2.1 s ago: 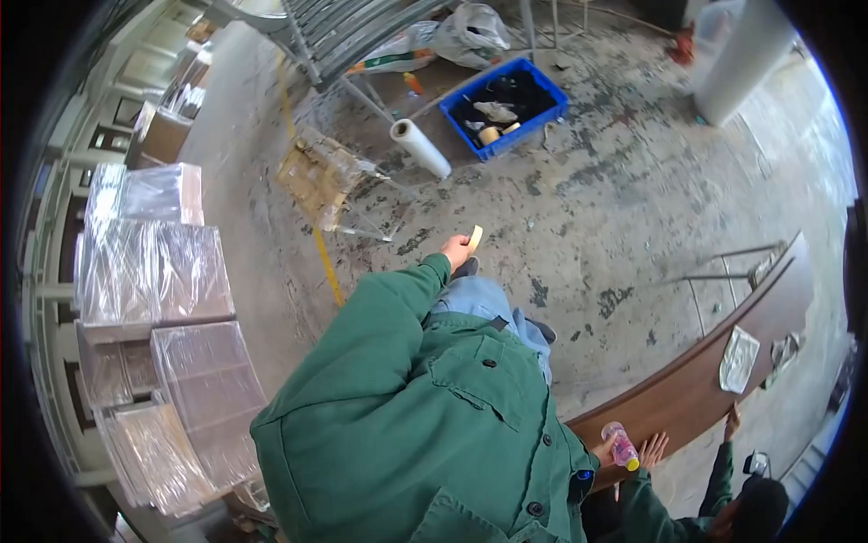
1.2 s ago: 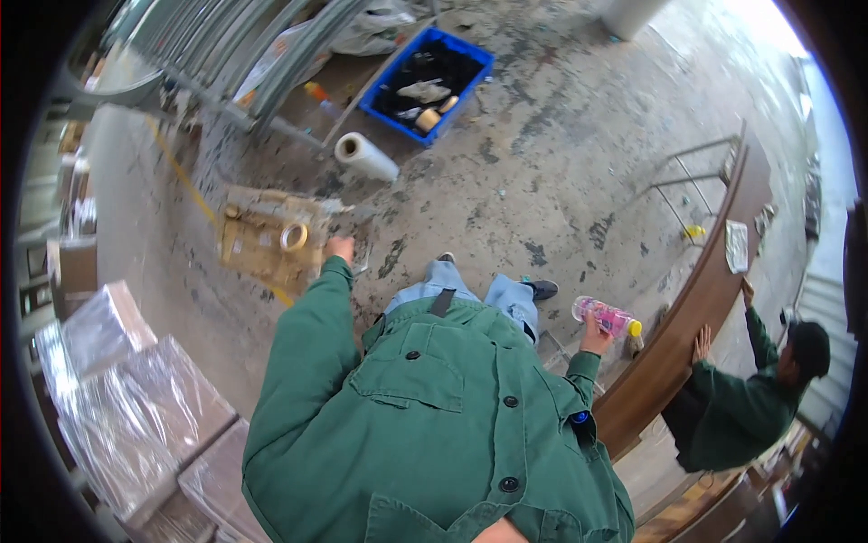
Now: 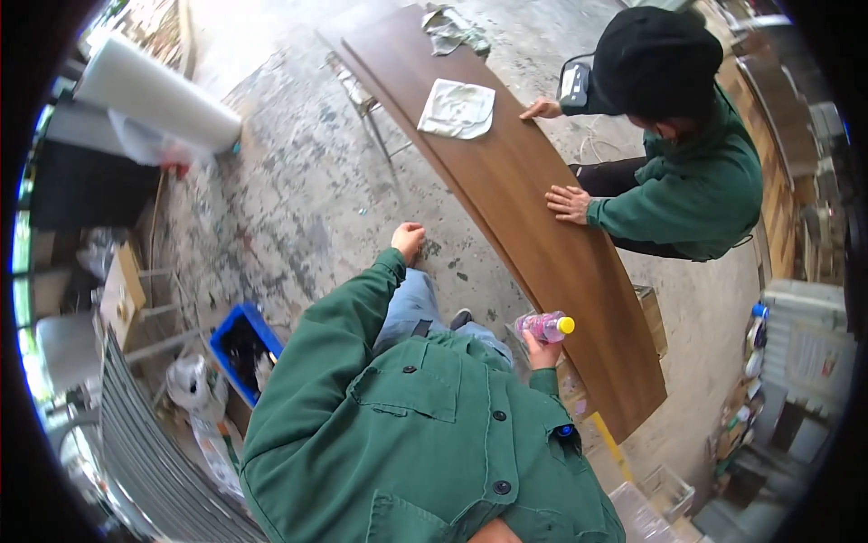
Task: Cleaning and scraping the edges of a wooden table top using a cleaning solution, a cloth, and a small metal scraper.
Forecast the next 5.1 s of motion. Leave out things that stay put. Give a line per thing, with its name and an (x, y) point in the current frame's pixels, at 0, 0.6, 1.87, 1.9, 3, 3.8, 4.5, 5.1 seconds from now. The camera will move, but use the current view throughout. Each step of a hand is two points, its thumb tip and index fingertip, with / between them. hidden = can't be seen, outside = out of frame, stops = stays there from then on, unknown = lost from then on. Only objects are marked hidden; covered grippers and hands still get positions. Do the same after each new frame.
pink plastic bottle with yellow cap: (544, 327) (499, 313) (572, 323) (572, 324) (570, 339) (618, 322) stops
white cloth: (457, 110) (467, 112) (546, 299) (544, 300) (537, 307) (539, 268) (573, 314) (543, 291)
left hand: (423, 230)/(422, 224) (443, 120)/(428, 111) (521, 275)/(531, 273) (520, 275)/(530, 274) (512, 278)/(526, 284) (505, 228)/(506, 229) (532, 321)/(554, 325) (511, 291)/(530, 282)
right hand: (523, 331)/(541, 317) (476, 317)/(502, 308) (566, 350)/(582, 314) (567, 351)/(583, 316) (574, 363)/(584, 333) (598, 312)/(621, 312) (549, 426)/(556, 428) (572, 406)/(581, 409)

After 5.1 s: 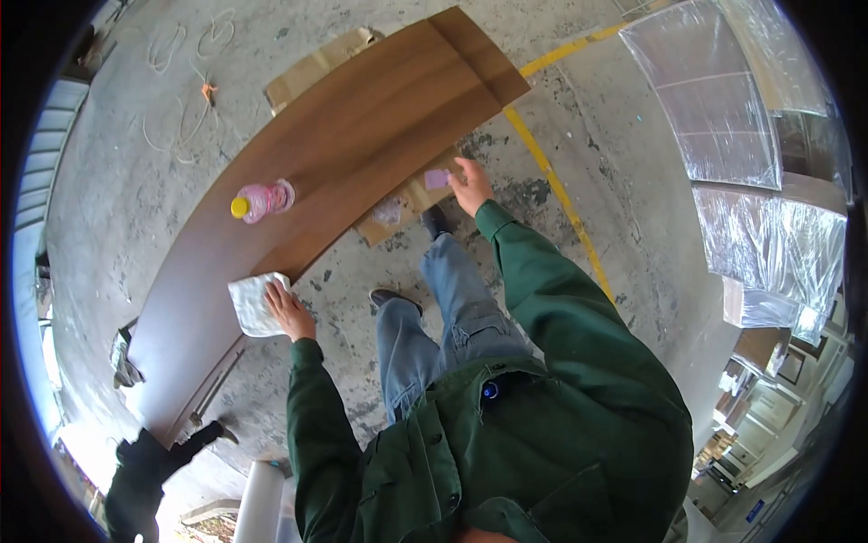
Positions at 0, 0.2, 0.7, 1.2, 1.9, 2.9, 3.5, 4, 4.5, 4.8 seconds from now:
white cloth: (259, 304) (285, 286) (341, 223) (375, 194) (257, 304) (319, 256) (375, 124) (399, 99) (372, 193) (438, 151)
left hand: (290, 296)/(275, 279) (320, 282)/(303, 262) (379, 229)/(364, 204) (423, 192)/(405, 166) (280, 288)/(259, 276) (360, 244)/(335, 227) (418, 134)/(414, 109) (438, 99)/(426, 91) (413, 196)/(397, 173) (480, 165)/(476, 138)
right hand: (448, 176)/(456, 158) (479, 129)/(493, 115) (472, 132)/(478, 120) (458, 143)/(461, 115) (398, 170)/(389, 144) (394, 187)/(376, 171) (456, 81)/(457, 59) (454, 90)/(454, 66) (449, 86)/(449, 62) (451, 83)/(451, 61)

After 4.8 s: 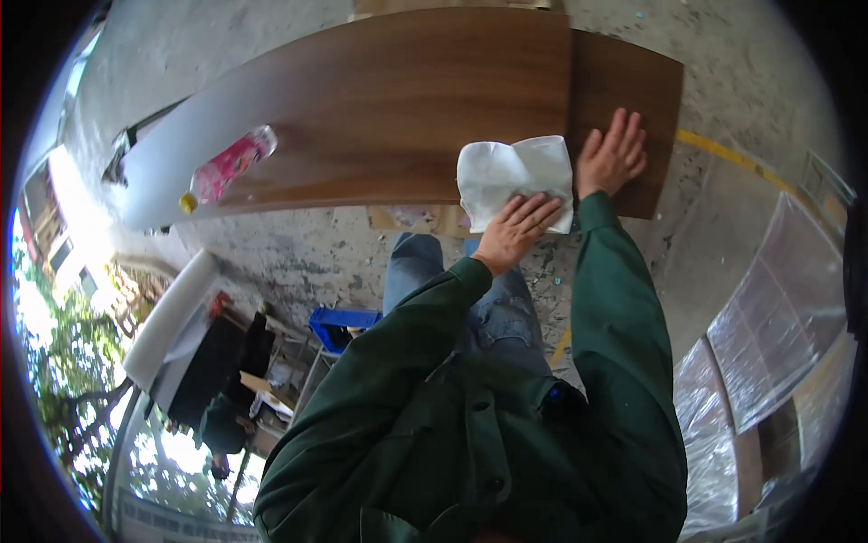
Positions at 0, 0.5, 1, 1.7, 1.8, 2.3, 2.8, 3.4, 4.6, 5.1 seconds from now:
white cloth: (514, 182) (371, 181) (318, 182) (267, 188) (232, 201) (252, 202) (420, 207) (478, 162) (496, 218) (423, 203)
left hand: (538, 234)/(559, 211) (425, 209)/(417, 180) (366, 202)/(351, 176) (310, 186)/(282, 175) (263, 191)/(240, 188) (271, 198)/(261, 195) (451, 199)/(438, 193) (530, 159)/(530, 148) (518, 192)/(499, 200) (387, 182)/(391, 187)
right hand: (596, 130)/(621, 109) (597, 126)/(622, 105) (604, 123)/(626, 103) (415, 85)/(419, 45) (410, 86)/(413, 48) (411, 89)/(413, 50) (400, 107)/(389, 65) (598, 42)/(608, 21) (604, 37)/(608, 26) (610, 32)/(614, 23)

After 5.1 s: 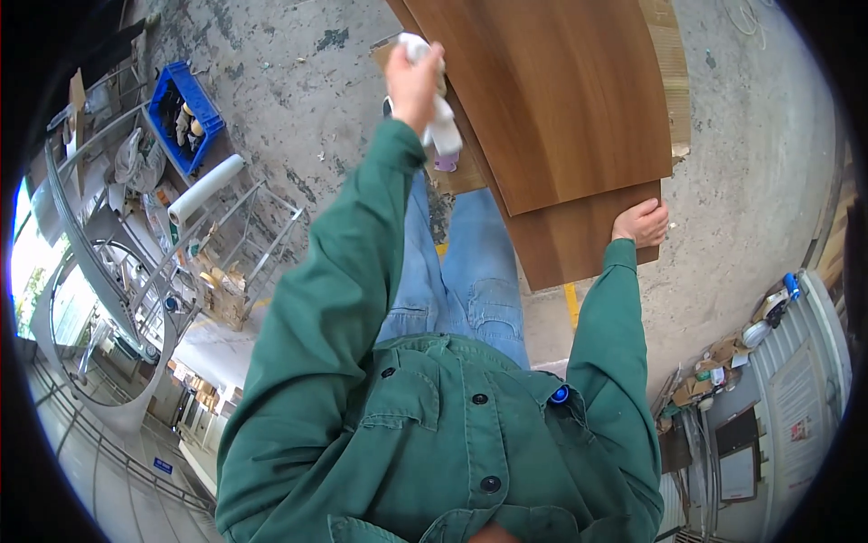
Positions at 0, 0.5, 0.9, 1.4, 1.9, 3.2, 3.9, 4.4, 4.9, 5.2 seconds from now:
white cloth: (430, 92) (429, 100) (472, 185) (448, 154) (464, 140) (488, 232) (465, 162) (376, 14) (412, 80) (433, 74)
left hand: (438, 46)/(429, 51) (435, 52)/(424, 58) (481, 150)/(475, 145) (461, 116)/(453, 114) (486, 186)/(506, 172) (497, 256)/(507, 247) (501, 160)/(472, 150) outside (455, 84)/(438, 82) (468, 100)/(464, 78)
right hand: (653, 199)/(660, 199) (651, 194)/(657, 197) (652, 195)/(659, 199) (649, 192)/(657, 194) (649, 194)/(658, 196) (647, 195)/(655, 196) (658, 182)/(669, 187) (561, 64)/(597, 46) (563, 71)/(599, 48) (564, 73)/(600, 50)

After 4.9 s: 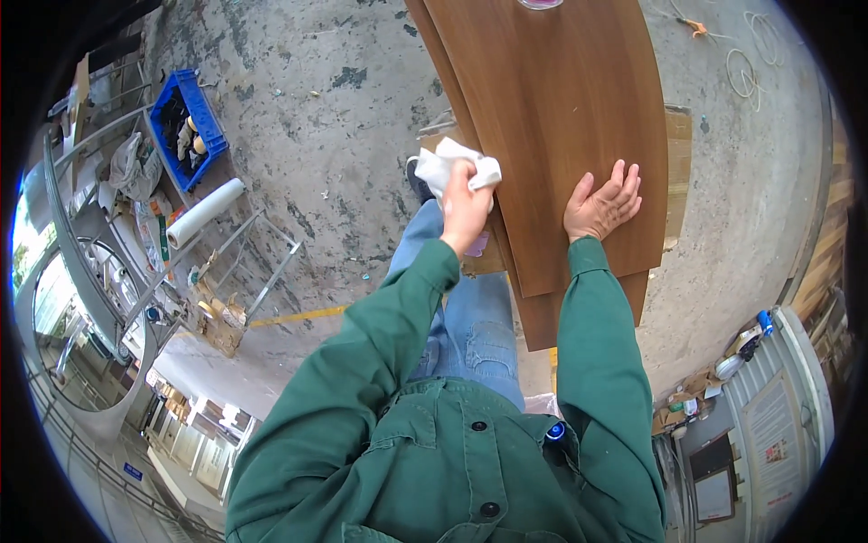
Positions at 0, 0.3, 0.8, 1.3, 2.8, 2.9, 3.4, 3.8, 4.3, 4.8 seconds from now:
white cloth: (454, 167) (477, 168) outside (415, 62) (471, 208) (476, 218) (488, 233) (504, 292) (507, 308) (478, 245)
left hand: (493, 178)/(477, 173) (505, 198)/(506, 179) outside (445, 65)/(444, 50) (493, 176)/(482, 174) (493, 179)/(482, 177) (499, 197)/(491, 199) (511, 263)/(506, 261) (517, 287)/(512, 281) (495, 264)/(501, 240)

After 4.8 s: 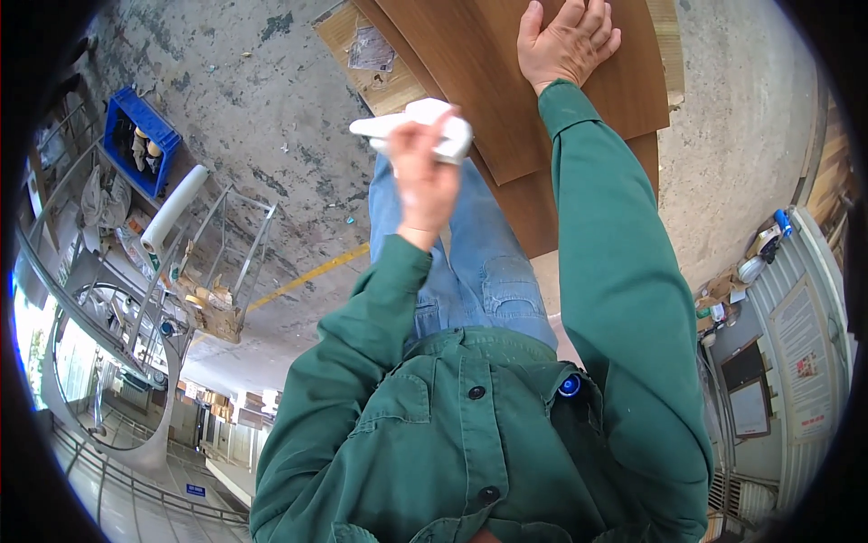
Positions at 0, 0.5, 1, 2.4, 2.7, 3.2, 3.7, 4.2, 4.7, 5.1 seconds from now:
white cloth: (419, 130) (339, 40) (456, 173) (438, 111) (429, 116) (473, 212) (457, 126) outside outside outside
left hand: (449, 151)/(446, 116) (401, 21)/(392, 9) (466, 197)/(469, 181) (463, 152)/(477, 130) (463, 142)/(468, 129) (479, 233)/(488, 222) (473, 158)/(500, 134) outside outside outside

